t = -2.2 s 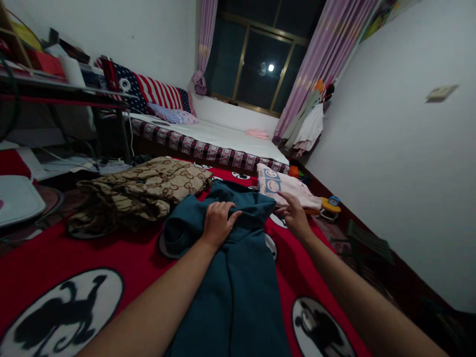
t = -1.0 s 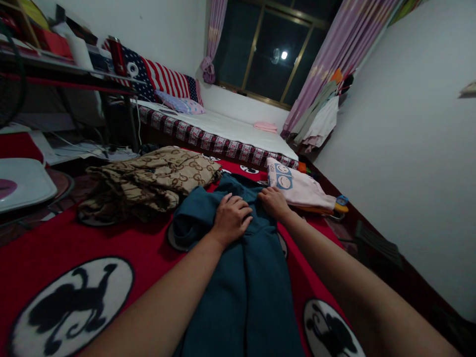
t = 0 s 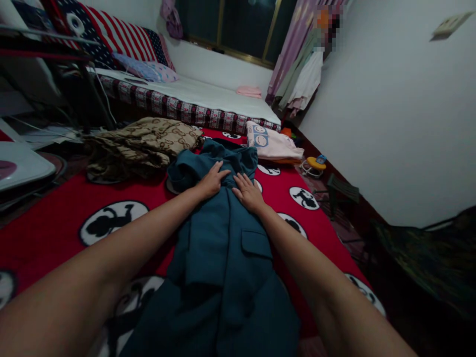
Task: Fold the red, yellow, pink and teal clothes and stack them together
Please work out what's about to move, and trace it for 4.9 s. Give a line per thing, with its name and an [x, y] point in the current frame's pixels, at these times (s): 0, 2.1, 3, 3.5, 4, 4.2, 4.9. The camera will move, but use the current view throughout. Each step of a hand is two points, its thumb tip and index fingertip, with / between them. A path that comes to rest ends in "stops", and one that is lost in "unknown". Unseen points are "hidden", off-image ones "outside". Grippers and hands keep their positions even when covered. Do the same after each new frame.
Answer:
teal jacket: [223, 238] [215, 216] [228, 226] [225, 239] [219, 224] [218, 224] [231, 214]
left hand: [218, 180]/[230, 172] [176, 175]/[167, 170] [222, 216]/[243, 202] [234, 233]/[241, 228] [129, 197]/[129, 196] [160, 213]/[158, 202] [243, 272]/[240, 261]
right hand: [233, 190]/[232, 177] [221, 189]/[224, 177] [258, 173]/[246, 178] [260, 174]/[246, 179] [256, 174]/[245, 179] [246, 177]/[241, 180] [256, 176]/[250, 180]

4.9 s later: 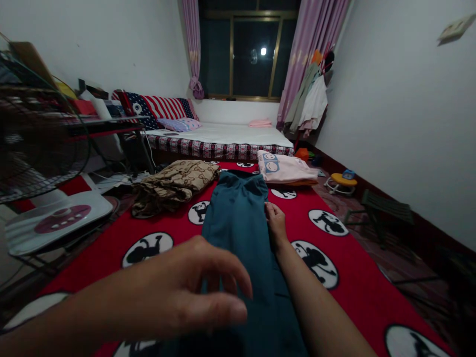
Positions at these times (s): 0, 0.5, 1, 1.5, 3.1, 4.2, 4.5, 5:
teal jacket: [242, 243] [245, 255] [252, 237] [246, 232] [237, 255] [235, 194] [233, 198] [238, 263]
left hand: [240, 300]/[241, 290] [257, 231]/[252, 209] [246, 221]/[244, 208] [227, 223]/[239, 216] [194, 296]/[212, 300] [211, 197]/[210, 197] [208, 208]/[207, 204] [218, 234]/[222, 228]
right hand: [267, 202]/[263, 207] [271, 211]/[271, 204] [262, 186]/[263, 174] [248, 184]/[248, 178] [264, 241]/[254, 230] [257, 199]/[262, 194] [261, 214]/[266, 199] [270, 236]/[269, 224]

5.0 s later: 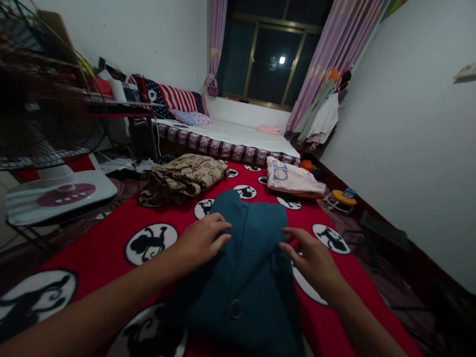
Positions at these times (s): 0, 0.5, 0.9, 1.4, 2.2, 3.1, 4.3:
left hand: [228, 234]/[230, 228] [242, 230]/[243, 216] [241, 224]/[238, 224] [253, 227]/[254, 226] [264, 244]/[255, 211] [247, 224]/[253, 214] [244, 207]/[245, 203]

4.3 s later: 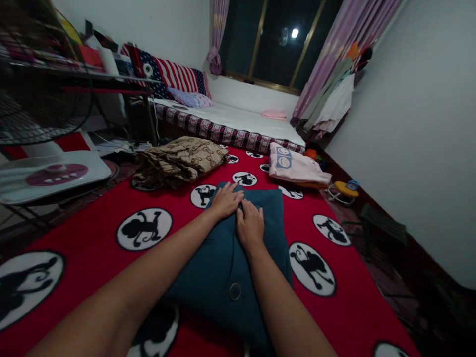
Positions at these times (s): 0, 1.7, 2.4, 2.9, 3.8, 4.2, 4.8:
teal jacket: [234, 258] [272, 150] [254, 226] [253, 226] [262, 216] [289, 224] [305, 144]
left hand: [242, 195]/[244, 192] [255, 128]/[235, 76] [225, 241]/[228, 243] [229, 218]/[222, 195] [295, 289]/[297, 270] [244, 190]/[249, 189] [235, 199]/[238, 200]
right hand: [240, 210]/[239, 199] [310, 133]/[319, 122] [297, 257]/[287, 252] [282, 227]/[291, 216] [252, 213]/[261, 204] [285, 217]/[281, 208] [317, 148]/[311, 140]

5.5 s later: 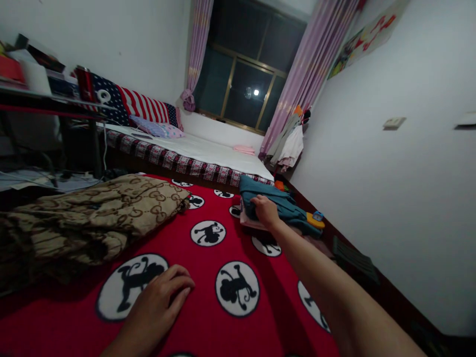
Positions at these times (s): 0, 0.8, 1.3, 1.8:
right hand: [256, 203]/[250, 196] [252, 199]/[260, 193] [261, 208]/[269, 202] [238, 258]/[250, 246]

